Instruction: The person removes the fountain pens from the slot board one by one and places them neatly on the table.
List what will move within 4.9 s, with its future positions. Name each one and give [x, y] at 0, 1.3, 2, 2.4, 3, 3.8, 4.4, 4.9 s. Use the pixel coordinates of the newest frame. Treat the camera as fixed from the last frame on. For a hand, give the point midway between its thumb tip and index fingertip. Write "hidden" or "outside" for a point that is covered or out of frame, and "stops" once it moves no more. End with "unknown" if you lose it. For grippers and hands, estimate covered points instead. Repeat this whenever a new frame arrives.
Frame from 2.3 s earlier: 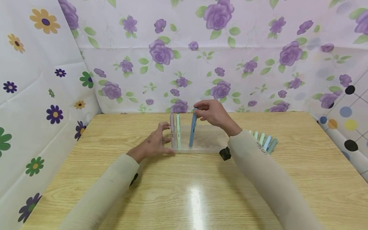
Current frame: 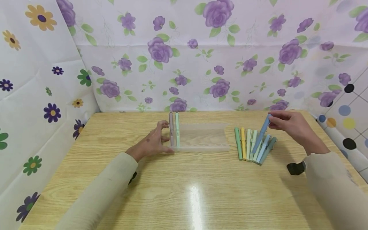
blue fountain pen: [261, 134] [274, 152] [272, 155] stops
right hand: [264, 116] [279, 139] [277, 141] [275, 140] [277, 137] [257, 117] [235, 107] [217, 105]

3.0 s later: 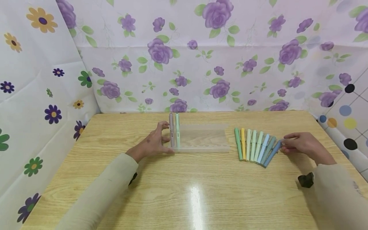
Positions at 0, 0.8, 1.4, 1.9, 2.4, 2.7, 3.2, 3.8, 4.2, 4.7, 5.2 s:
pale green fountain pen: [178, 131] [178, 131] [178, 131] [178, 131] [178, 131] [178, 131] [178, 131] [178, 131] [178, 131] [184, 127] [201, 125]
right hand: [278, 138] [257, 117] [235, 108] [217, 106] [201, 108] [192, 110] [182, 113] [175, 114] [174, 115] [183, 109] [206, 108]

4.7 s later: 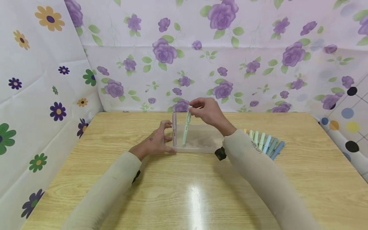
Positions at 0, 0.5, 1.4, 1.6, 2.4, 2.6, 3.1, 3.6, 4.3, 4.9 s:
pale green fountain pen: [187, 127] [204, 125] [238, 130] [246, 132] [276, 142] [280, 148] [281, 156] stops
right hand: [187, 108] [210, 108] [242, 113] [249, 114] [280, 126] [283, 131] [286, 141] [287, 144] [285, 145] [281, 144]

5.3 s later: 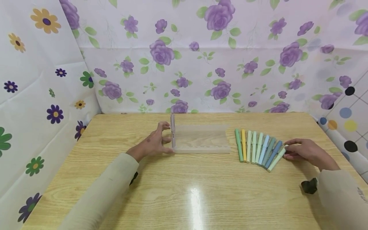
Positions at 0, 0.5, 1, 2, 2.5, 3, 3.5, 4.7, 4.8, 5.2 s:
mauve fountain pen: [173, 132] [173, 132] [173, 132] [173, 132] [173, 132] [173, 132] [173, 132] [175, 129] [177, 128] [188, 128]
right hand: [279, 145] [285, 137] [264, 121] [215, 111] [196, 112] [182, 114] [175, 116] [174, 112] [176, 111] [188, 110]

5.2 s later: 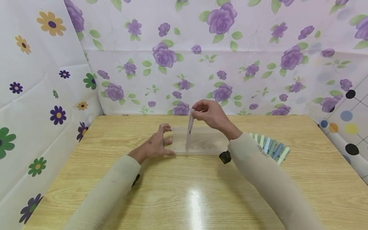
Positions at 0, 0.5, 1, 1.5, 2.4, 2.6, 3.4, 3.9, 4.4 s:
mauve fountain pen: [190, 130] [208, 127] [224, 129] [237, 128] [279, 144] [286, 150] [288, 165] [287, 165] [284, 165]
right hand: [190, 111] [210, 110] [228, 111] [245, 111] [284, 128] [291, 133] [293, 152] [293, 153] [289, 153]

